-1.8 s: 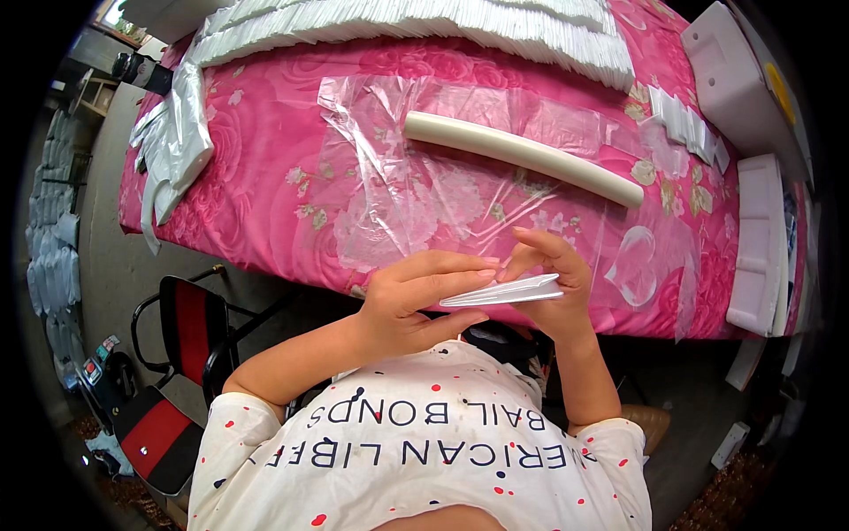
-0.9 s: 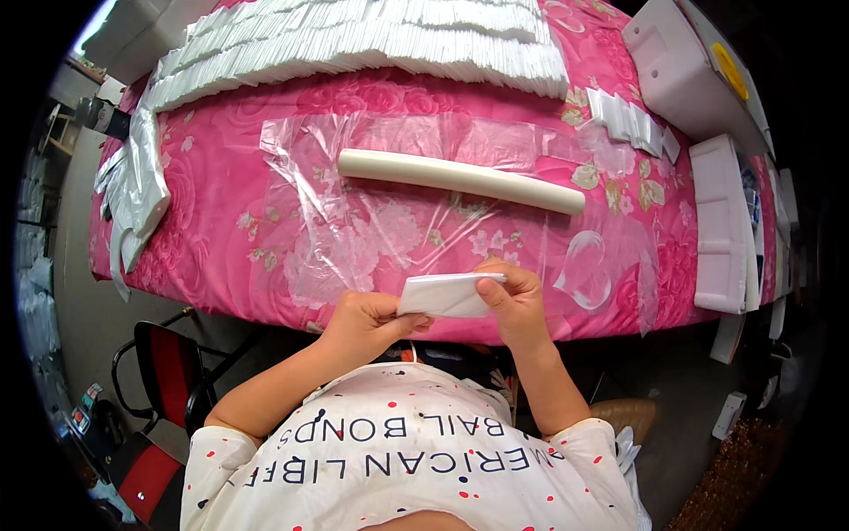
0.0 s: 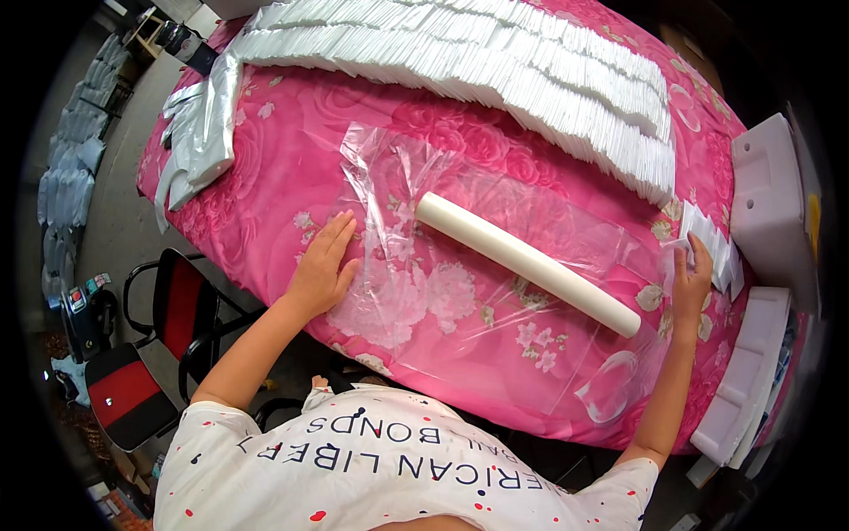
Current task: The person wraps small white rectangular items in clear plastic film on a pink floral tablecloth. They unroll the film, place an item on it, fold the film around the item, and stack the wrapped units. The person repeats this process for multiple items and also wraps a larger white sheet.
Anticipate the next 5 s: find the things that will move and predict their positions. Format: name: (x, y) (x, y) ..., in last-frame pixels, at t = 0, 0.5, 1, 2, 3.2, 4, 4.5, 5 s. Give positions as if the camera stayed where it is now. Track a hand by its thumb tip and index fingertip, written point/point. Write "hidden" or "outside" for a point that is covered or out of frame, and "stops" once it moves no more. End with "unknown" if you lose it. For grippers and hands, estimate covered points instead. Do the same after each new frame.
white plastic tube: (529, 263) (553, 247) (545, 350) (538, 325) (593, 344) (539, 365) (539, 365) (530, 354)
clear plastic bag: (478, 285) (453, 258) (471, 267) (459, 264) (477, 255) (460, 288) (441, 268) (436, 259)
left hand: (355, 265)/(352, 222) (341, 271)/(322, 216) (377, 237)/(370, 185) (313, 209)/(306, 165) (560, 378)/(578, 379) (528, 397)/(552, 373) (379, 275)/(389, 263) (422, 327)/(429, 324)
right hand: (677, 252)/(691, 235) (579, 313)/(600, 274) (541, 377)/(574, 345) (531, 351)/(566, 322) (667, 387)/(688, 377) (522, 405)/(529, 394) (506, 422)/(520, 419) (473, 418)/(496, 420)

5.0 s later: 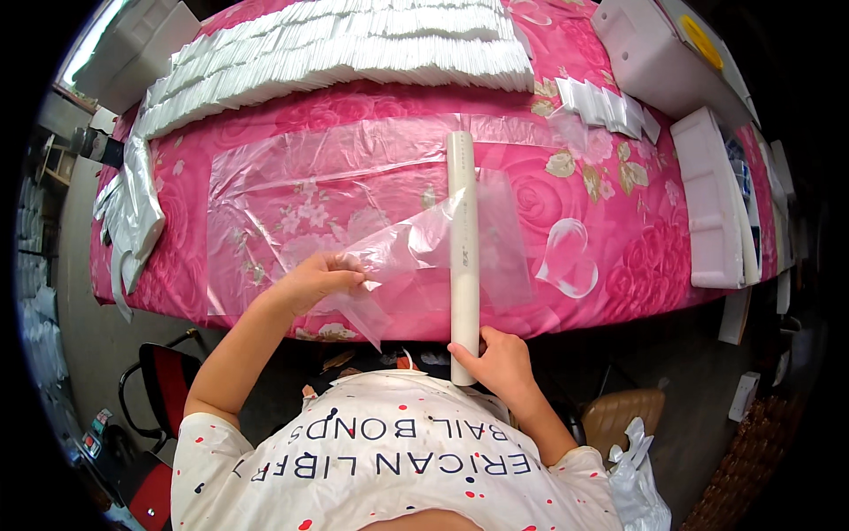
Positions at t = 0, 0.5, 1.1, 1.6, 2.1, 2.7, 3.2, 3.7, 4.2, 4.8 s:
white plastic tube: (464, 255) (469, 253) (464, 253) (463, 251) (463, 251) (463, 251) (455, 261) (295, 263) (236, 251) (210, 231)
clear plastic bag: (352, 219) (348, 221) (341, 224) (346, 215) (336, 213) (328, 219) (320, 220) (268, 222) (246, 209) (241, 193)
left hand: (361, 278)/(369, 276) (298, 219)/(302, 193) (445, 260)/(444, 215) (446, 262)/(443, 217) (448, 263)/(449, 219) (435, 240)/(433, 200) (393, 143)/(419, 153) (213, 296)/(233, 284) (256, 339)/(226, 319) (237, 340)/(256, 313)
right hand: (452, 348)/(479, 346) (456, 347)/(477, 345) (461, 300)/(480, 307) (503, 125)/(485, 125) (399, 116)/(383, 102) (373, 259)/(363, 219) (452, 295)/(444, 253) (304, 300)/(289, 271) (232, 288)/(217, 259) (223, 266)/(223, 240)

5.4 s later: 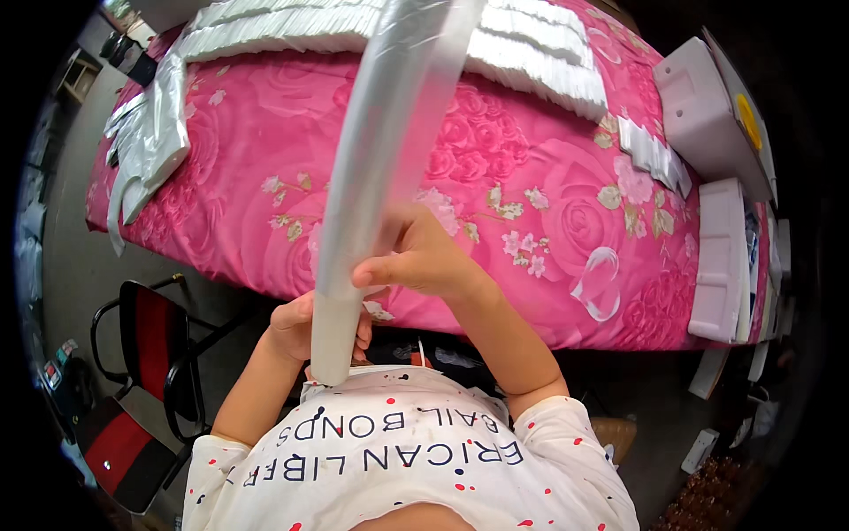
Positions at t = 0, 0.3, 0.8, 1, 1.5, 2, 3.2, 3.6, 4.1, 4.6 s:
white plastic tube: (367, 166) (408, 135) (401, 170) (344, 187) (368, 188) (439, 204) (431, 241) (413, 276) (394, 289) (341, 341)
clear plastic bag: (381, 139) (399, 86) (393, 116) (334, 128) (357, 123) (443, 163) (450, 206) (439, 248) (424, 263) (534, 225)
left hand: (312, 303)/(381, 293) (394, 258)/(399, 230) (388, 275)/(397, 257) (344, 283)/(362, 262) (372, 283)/(379, 265) (426, 305)/(416, 287) (406, 331)/(398, 318) (381, 346)/(380, 338) (363, 352)/(368, 348) (306, 387)/(316, 370)
right hand: (365, 278)/(351, 242) (410, 296)/(414, 255) (665, 335)/(664, 351) (678, 338)/(678, 350) (686, 340)/(683, 343) (691, 339)/(684, 345) (677, 350)/(681, 349) (534, 237)/(544, 213) (500, 203)/(497, 209) (606, 181)/(603, 185)

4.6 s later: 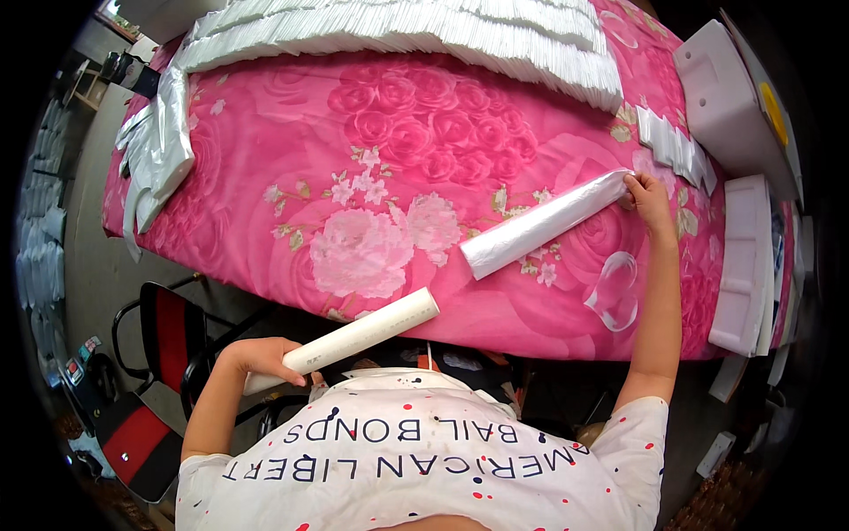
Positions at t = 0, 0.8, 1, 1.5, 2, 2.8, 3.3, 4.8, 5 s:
white plastic tube: (342, 342) (461, 238) (461, 238) (577, 193) (486, 250) (495, 135) stops
clear plastic bag: (548, 222) (498, 212) (492, 211) (482, 218) (469, 220) (467, 243) (465, 246) (473, 196) (473, 200)
left hand: (304, 387)/(317, 371) (438, 350)/(465, 291) (444, 358)/(465, 297) (461, 370)/(477, 309) (448, 338)/(476, 310) (431, 351)/(460, 338) (444, 294)/(460, 258) (463, 285)/(465, 239) (442, 264)/(453, 246)
right hand: (621, 175)/(618, 180) (542, 152)/(541, 154) (557, 150)/(564, 136) (589, 228)/(597, 199) (522, 273)/(513, 242) (485, 300)/(459, 276) (486, 274)/(480, 261) (483, 249)/(480, 211) (497, 237)/(485, 205)

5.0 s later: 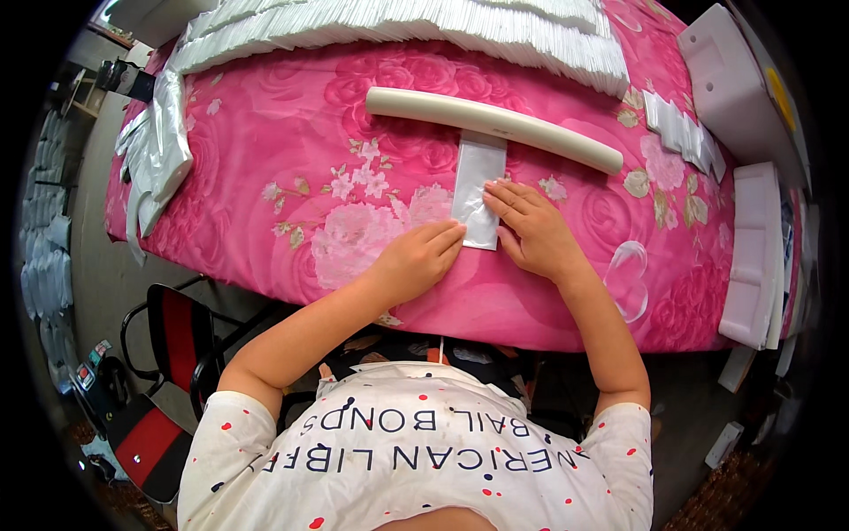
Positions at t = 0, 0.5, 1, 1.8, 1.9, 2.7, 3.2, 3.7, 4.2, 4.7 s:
clear plastic bag: (478, 190) (473, 253) (477, 234) (486, 231) (486, 231) (480, 231) (450, 257) (419, 283) (483, 235) (477, 242)
left hand: (447, 256)/(458, 238) (446, 312)/(462, 291) (451, 256)/(448, 221) (492, 274)/(481, 210) (494, 277)/(478, 207) (488, 281)/(469, 203) (364, 320)/(376, 322) (404, 290)/(407, 266) (484, 226)/(486, 213) (478, 234)/(478, 221)
right hand: (503, 228)/(489, 195) (498, 277)/(486, 263) (494, 254)/(496, 256) (493, 237)/(495, 253) (493, 237)/(495, 253) (511, 257)/(526, 247) (359, 297)/(375, 247) (440, 282)/(436, 276) (714, 165)/(717, 173) (722, 162)/(717, 163)

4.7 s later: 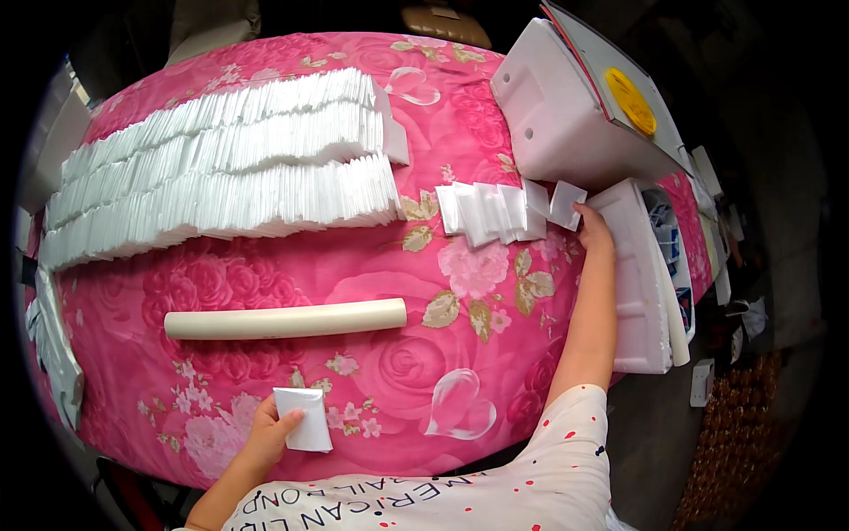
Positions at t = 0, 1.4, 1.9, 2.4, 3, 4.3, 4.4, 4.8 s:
bunch of folded white plastic packets: (497, 212) (461, 221) (463, 232) (296, 397) (312, 443) (311, 443) (309, 435) (310, 422)
left hand: (301, 413)/(301, 397) (315, 413)/(316, 400) (302, 419)/(303, 408) (310, 424)/(281, 384) (329, 461)/(283, 399) (331, 436)/(277, 400) (331, 437)/(272, 394) (321, 456)/(235, 378)
right hand: (572, 200)/(569, 201) (459, 222)/(466, 216) (469, 226)/(470, 211) (301, 419)/(299, 385) (307, 452)/(317, 396) (325, 453)/(281, 412) (324, 438)/(285, 405) (314, 448)/(312, 392)

